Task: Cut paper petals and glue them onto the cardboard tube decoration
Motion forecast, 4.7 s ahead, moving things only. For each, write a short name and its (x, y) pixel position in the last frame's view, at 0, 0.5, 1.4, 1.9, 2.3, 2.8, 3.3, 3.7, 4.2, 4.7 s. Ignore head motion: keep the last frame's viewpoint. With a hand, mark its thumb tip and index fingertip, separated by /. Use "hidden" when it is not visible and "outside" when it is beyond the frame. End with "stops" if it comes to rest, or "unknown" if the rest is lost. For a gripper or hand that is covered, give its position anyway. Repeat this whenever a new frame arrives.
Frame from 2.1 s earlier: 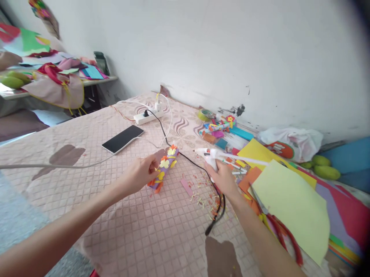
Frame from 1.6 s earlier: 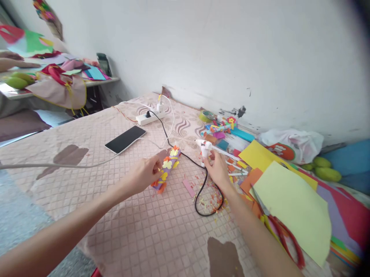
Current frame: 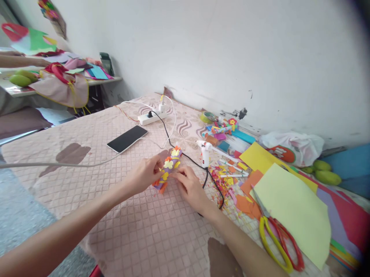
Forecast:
right hand: (179, 182)/(167, 176) (179, 183)/(167, 177) (177, 184)/(164, 177) (176, 184)/(163, 178) (181, 178)/(171, 173) (180, 177)/(179, 176) (174, 178)/(175, 179) (172, 182)/(171, 182) (173, 182)/(171, 181) (174, 177)/(169, 175)

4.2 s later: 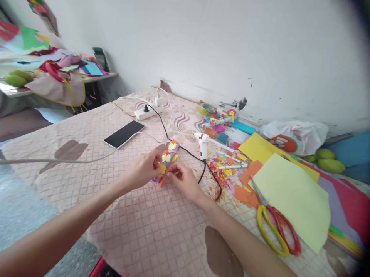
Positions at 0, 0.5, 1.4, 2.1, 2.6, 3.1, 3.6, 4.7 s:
left hand: (159, 169)/(161, 165) (159, 169)/(162, 163) (159, 169)/(161, 159) (160, 169)/(161, 161) (144, 167)/(145, 159) (148, 178)/(143, 165) (154, 181)/(151, 166) (151, 179)/(152, 165)
right hand: (168, 174)/(166, 173) (169, 169)/(164, 167) (164, 169)/(159, 165) (162, 168)/(159, 168) (166, 166)/(158, 165) (173, 175)/(169, 172) (171, 173)/(167, 175) (222, 162)/(225, 162)

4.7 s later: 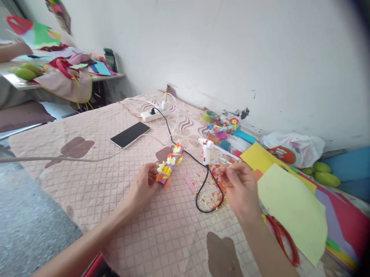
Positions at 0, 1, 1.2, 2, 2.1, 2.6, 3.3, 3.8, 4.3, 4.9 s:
left hand: (156, 180)/(158, 167) (153, 177)/(151, 167) (151, 179)/(149, 169) (141, 182)/(141, 177) (143, 188)/(143, 189) (219, 213)/(212, 215) (206, 220)/(213, 198) (146, 186)/(145, 177) (151, 185)/(152, 183) (151, 185)/(152, 186)
right hand: (229, 169)/(232, 169) (204, 194)/(203, 201) (202, 195)/(200, 203) (208, 200)/(201, 200) (211, 199)/(202, 198) (224, 211)/(216, 217) (265, 210)/(253, 213) (224, 216)/(221, 219) (155, 194)/(158, 190) (160, 192)/(158, 191)

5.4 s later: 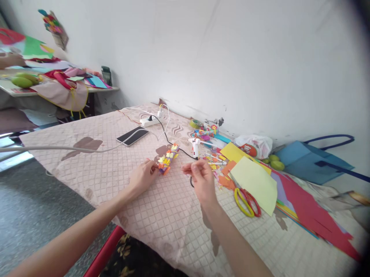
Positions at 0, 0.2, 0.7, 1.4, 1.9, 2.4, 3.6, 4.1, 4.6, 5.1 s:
flower-decorated cardboard tube: (168, 158) (168, 159) (168, 155) (183, 152) (189, 153) (188, 154) (185, 155) (181, 151) (173, 147) (168, 150)
left hand: (157, 170)/(157, 170) (158, 170)/(157, 170) (156, 165)/(153, 168) (173, 172)/(173, 169) (181, 176)/(179, 173) (179, 177)/(178, 175) (176, 177)/(174, 175) (173, 171)/(172, 170) (159, 159)/(158, 161) (157, 160)/(155, 165)
right hand: (193, 166)/(194, 166) (261, 159)/(262, 159) (218, 172)/(218, 173) (205, 163)/(203, 167) (210, 155)/(208, 154) (212, 153)/(208, 155) (215, 154)/(211, 155) (213, 160)/(207, 164) (206, 170)/(202, 174) (205, 173)/(202, 176)

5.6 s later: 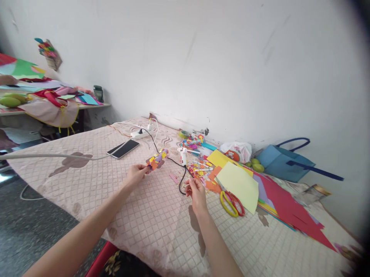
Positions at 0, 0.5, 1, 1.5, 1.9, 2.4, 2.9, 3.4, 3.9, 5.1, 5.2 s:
red and yellow scissors: (228, 198) (228, 198) (228, 198) (228, 198) (228, 197) (241, 189) (237, 188) stops
small pink paper piece: hidden hidden hidden hidden hidden (225, 196) (225, 196) (224, 196) (222, 197) (224, 191) (225, 183)
left hand: (151, 168)/(150, 172) (147, 172)/(145, 177) (179, 185)/(179, 186) (183, 176)/(182, 180) (185, 176)/(187, 174) (184, 175)/(186, 174) (185, 178)/(185, 179) (187, 179)/(184, 182) (187, 179)/(184, 182) (189, 181)/(186, 185) (191, 182)/(187, 186)
right hand: (191, 179)/(188, 183) (190, 180)/(187, 184) (180, 185)/(176, 183) (232, 179)/(229, 180) (225, 197)/(234, 198) (236, 192)/(242, 192) (235, 189)/(235, 188) (226, 199)/(223, 194) (221, 196)/(223, 195) (229, 195)/(230, 196) (227, 190)/(228, 192)

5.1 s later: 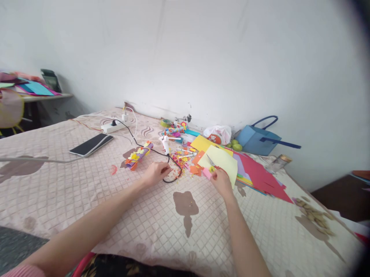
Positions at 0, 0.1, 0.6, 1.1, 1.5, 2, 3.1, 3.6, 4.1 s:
small pink paper piece: (207, 173) (207, 166) (177, 173) (180, 170) (181, 171) (180, 170) (179, 173) stops
left hand: (171, 169)/(168, 174) (173, 170)/(170, 174) (178, 172)/(175, 175) (177, 173)/(179, 174) (178, 175)/(181, 175) (180, 174)/(177, 175) (181, 174)/(177, 171) (182, 175)/(177, 181) (183, 178)/(179, 183)
right hand: (211, 176)/(213, 177) (209, 172)/(210, 174) (182, 175)/(180, 176) (187, 172)/(183, 173) (186, 174)/(184, 172) (183, 175)/(183, 176) (183, 174)/(183, 177) (188, 170)/(183, 177) (183, 174)/(184, 179)

